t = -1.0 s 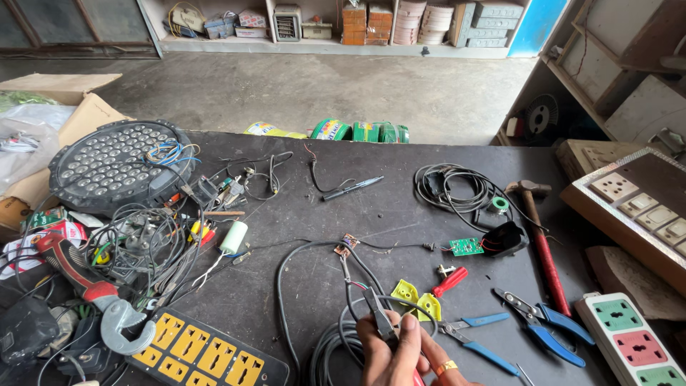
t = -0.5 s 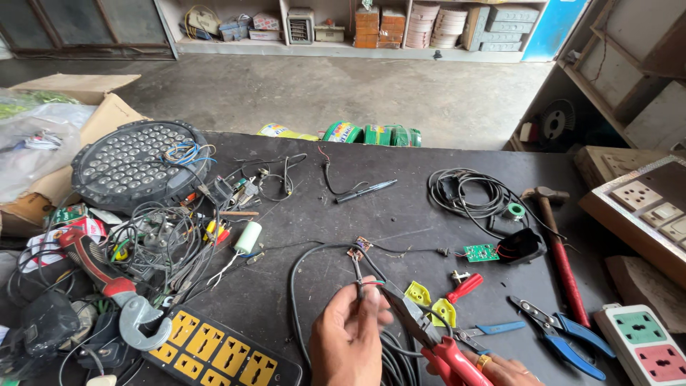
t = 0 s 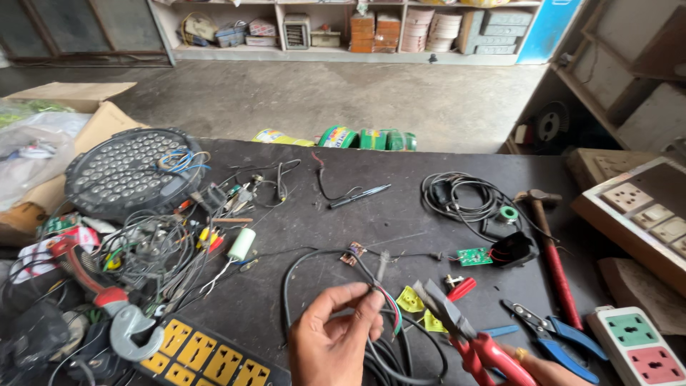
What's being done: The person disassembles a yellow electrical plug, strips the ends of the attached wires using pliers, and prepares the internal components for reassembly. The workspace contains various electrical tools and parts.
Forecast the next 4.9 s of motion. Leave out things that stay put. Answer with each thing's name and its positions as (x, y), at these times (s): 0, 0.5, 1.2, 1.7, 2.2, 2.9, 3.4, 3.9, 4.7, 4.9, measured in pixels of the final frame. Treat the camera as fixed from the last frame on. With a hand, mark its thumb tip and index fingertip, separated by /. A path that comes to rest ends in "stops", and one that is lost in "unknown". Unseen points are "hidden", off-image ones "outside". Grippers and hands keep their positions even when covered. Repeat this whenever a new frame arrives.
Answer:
red-handled pliers: (469, 338) (438, 339) (436, 334) (451, 318) (376, 215) (376, 225) stops
coiled black power cable: (377, 338) (384, 340) (383, 343) (382, 347) (371, 357) (382, 344) (387, 340) (325, 324) (316, 332) (318, 331)
left hand: (375, 299)/(366, 287) (394, 303)/(389, 298) (393, 309)/(389, 298) (377, 296)/(373, 294) (376, 320)/(368, 309) (395, 327)/(394, 306) (388, 314)/(380, 297) (396, 318)/(392, 302) (423, 338)/(423, 326) (421, 332)/(416, 323)
right hand: (494, 336)/(468, 343) (466, 334)/(444, 339) (456, 367)/(453, 330) (444, 340)/(444, 333) (376, 237)/(391, 213) (425, 345)/(426, 311) outside (422, 379)/(444, 374) (449, 324)/(438, 333) (447, 328)/(436, 326)

